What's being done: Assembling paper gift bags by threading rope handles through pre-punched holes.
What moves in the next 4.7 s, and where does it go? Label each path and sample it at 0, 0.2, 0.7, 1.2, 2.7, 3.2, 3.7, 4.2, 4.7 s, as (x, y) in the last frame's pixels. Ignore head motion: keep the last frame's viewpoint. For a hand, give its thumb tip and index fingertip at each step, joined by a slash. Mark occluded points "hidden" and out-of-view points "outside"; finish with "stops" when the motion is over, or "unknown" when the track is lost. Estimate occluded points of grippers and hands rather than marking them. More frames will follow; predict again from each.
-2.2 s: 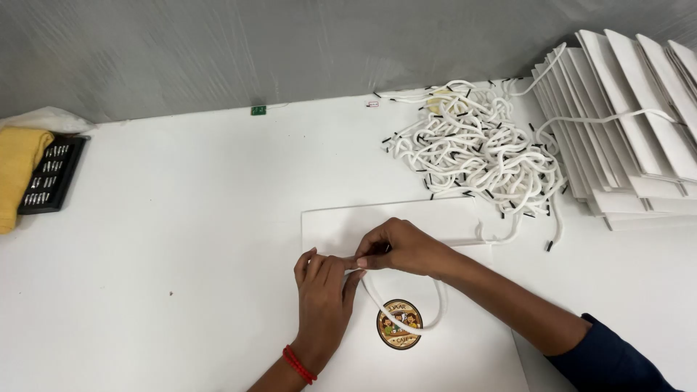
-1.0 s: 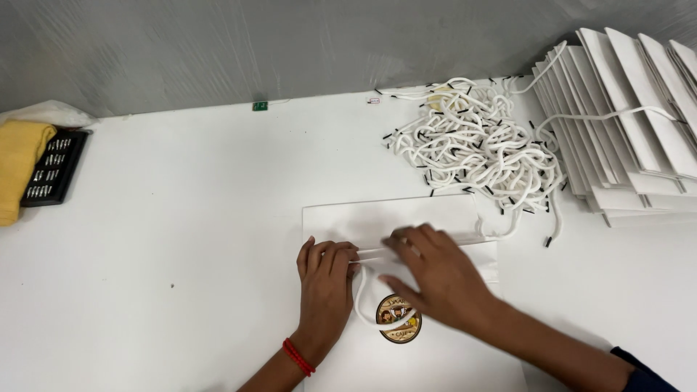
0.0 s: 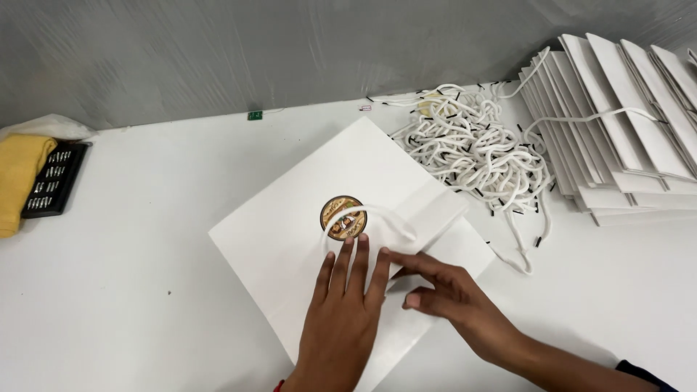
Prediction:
white paper bag with round logo: (340, 234) (360, 259) (359, 244) (359, 245) (363, 249) (365, 248) (365, 248) (365, 247) (364, 238)
white rope handle: (362, 207) (369, 244) (364, 238) (361, 237) (367, 232) (367, 231) stops
white rope handle: (525, 257) (525, 257) (508, 226) (481, 237) (477, 240) (480, 240) (480, 239) (480, 238) (477, 300)
flat white paper bag: (408, 294) (372, 319) stops
left hand: (367, 296)/(379, 249) (368, 304)/(384, 266) (355, 279)/(375, 259) (365, 281)/(377, 274) (390, 281)/(391, 276) (396, 288)/(383, 284) (397, 285)/(385, 278) (398, 284)/(386, 279) (392, 284)/(398, 271)
right hand: (411, 296)/(390, 255) (420, 336)/(391, 281) (483, 252)/(480, 240) (436, 303)/(425, 290) (414, 280)/(412, 267) (413, 283)/(412, 272) (432, 281)/(435, 274) (436, 276)/(438, 267) (444, 354)/(450, 348)

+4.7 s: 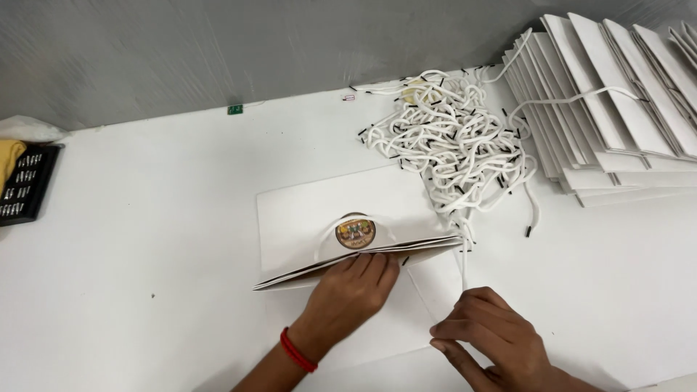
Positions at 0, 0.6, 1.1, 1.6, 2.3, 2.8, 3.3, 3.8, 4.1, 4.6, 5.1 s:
white paper bag with round logo: (351, 229) (351, 224) (349, 223) (353, 222) (351, 222) (354, 218) stops
white rope handle: (463, 285) (477, 276) (421, 305) (387, 297) (397, 324) (355, 366) (357, 367) (358, 370) (364, 322) (363, 308) (366, 315)
left hand: (380, 273)/(386, 261) (402, 323)/(389, 331) (331, 310)/(339, 291) (314, 300)/(320, 288) (359, 374)/(379, 353) (317, 312)/(323, 295) (317, 313)/(319, 303) (311, 287)/(316, 266) (322, 265)/(323, 263) (323, 263)/(326, 256) (331, 272)/(330, 268)
right hand: (434, 341)/(440, 335) (548, 248)/(547, 240) (469, 299)/(459, 288) (364, 389)/(362, 374) (354, 372)/(340, 361) (354, 311)/(341, 312) (356, 309)/(345, 309) (356, 312)/(346, 312) (357, 279)/(346, 273) (339, 273)/(338, 269) (346, 269)/(339, 257)

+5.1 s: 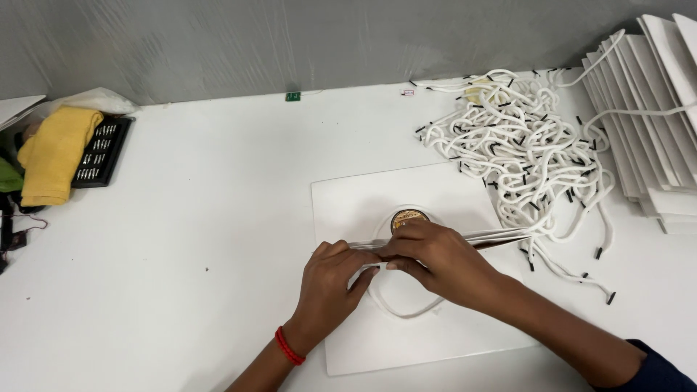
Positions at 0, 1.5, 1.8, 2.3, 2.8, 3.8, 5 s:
white paper bag with round logo: (409, 218) (418, 217) (417, 233) (362, 248) (296, 211) (175, 251) (195, 241)
white rope handle: (408, 206) (416, 209) (416, 226) (373, 245) (303, 209) (171, 245) (194, 240)
white rope handle: (407, 316) (437, 307) (404, 330) (355, 369) (211, 283) (78, 243) (108, 233)
flat white paper bag: (425, 305) (425, 305) (425, 305) (361, 341) (238, 273) (111, 248) (140, 243)
left hand: (375, 268)/(375, 264) (353, 268)/(368, 252) (356, 292)/(365, 277) (297, 305)/(302, 291) (360, 292)/(352, 248) (226, 336)/(223, 301) (461, 233)/(460, 222)
right hand: (391, 267)/(386, 255) (379, 309)/(373, 302) (426, 326)/(423, 314) (466, 334)/(457, 303) (446, 349)/(432, 321) (644, 179)/(662, 153) (488, 359)/(469, 326)

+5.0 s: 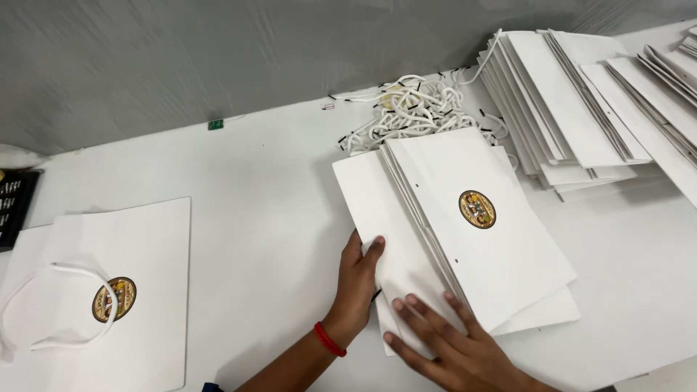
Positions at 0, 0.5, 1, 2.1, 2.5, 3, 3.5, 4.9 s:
white paper bag with round logo: (479, 223) (514, 167) (431, 231) (375, 338) (370, 335) (370, 335) (371, 331) (361, 317)
small stack of white paper bags: (425, 250) (498, 178) (361, 266) (361, 276) (360, 272) (363, 274) (360, 270) (346, 264)
white rope handle: hidden hidden hidden hidden (473, 201) (468, 273) hidden (429, 294)
left hand: (382, 238)/(384, 227) (400, 186)/(390, 186) unknown
right hand: (418, 356)/(394, 329) (535, 244)/(562, 228) (416, 361)/(424, 320) (437, 215)/(428, 197) (475, 201)/(470, 192) (486, 310)/(463, 300) unknown

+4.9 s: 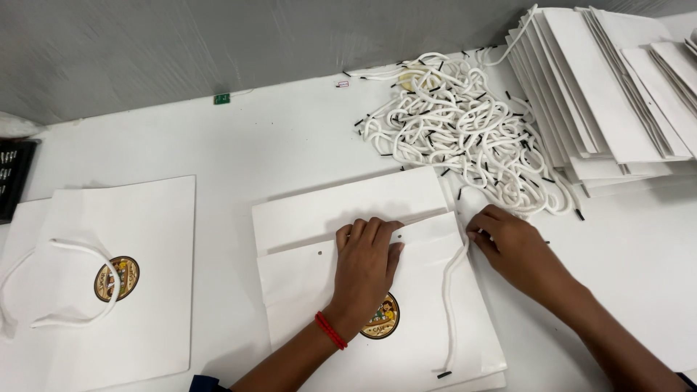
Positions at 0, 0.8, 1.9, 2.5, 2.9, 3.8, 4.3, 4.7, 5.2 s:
white rope handle: (448, 289) (449, 294) (433, 294) (428, 315) (469, 279) (386, 281) (359, 267) (367, 268) (386, 294)
left hand: (400, 244)/(399, 226) (403, 244)/(394, 226) (396, 242)/(390, 228) (394, 242)/(390, 232) (420, 276)/(437, 242) (339, 275)/(315, 239) (334, 273)/(314, 246) (321, 279)/(317, 250) (332, 270)/(326, 259)
right hand: (478, 229)/(482, 225) (446, 227)/(447, 220) (407, 227)/(406, 222) (410, 271)/(408, 264) (465, 254)/(471, 243) (388, 284)/(370, 272) (333, 263)/(327, 255) (330, 268)/(325, 260) (331, 267)/(319, 251)

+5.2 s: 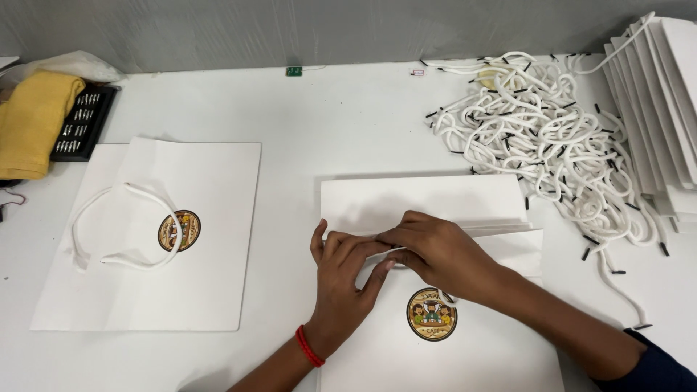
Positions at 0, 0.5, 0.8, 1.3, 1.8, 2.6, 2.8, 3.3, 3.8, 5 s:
white paper bag with round logo: (432, 313) (435, 316) (434, 316) (435, 319) (436, 323) (422, 284) (414, 206) (426, 228) (425, 229) (427, 222)
small stack of white paper bags: (427, 250) (427, 250) (427, 250) (427, 250) (427, 250) (447, 305) (455, 335) stops
white rope handle: (446, 296) (449, 292) (449, 290) (446, 300) (425, 304) (438, 295) (396, 220) (411, 238) (406, 237) hidden
left hand: (390, 261)/(386, 249) (389, 261)/(390, 254) (388, 260)/(388, 252) (381, 256)/(379, 253) (379, 254)/(376, 253) (389, 285)/(394, 286) (430, 347)/(442, 342) (427, 335)/(431, 301) (431, 276)/(440, 263) (452, 249)/(446, 240)
right hand: (391, 258)/(382, 240) (395, 244)/(387, 244) (393, 251)/(387, 247) (400, 243)/(407, 239) (383, 327)/(401, 333) (462, 251)/(450, 209) (477, 268)/(456, 225) (504, 310)/(459, 273) (537, 310)/(501, 270) (546, 215)/(538, 206)

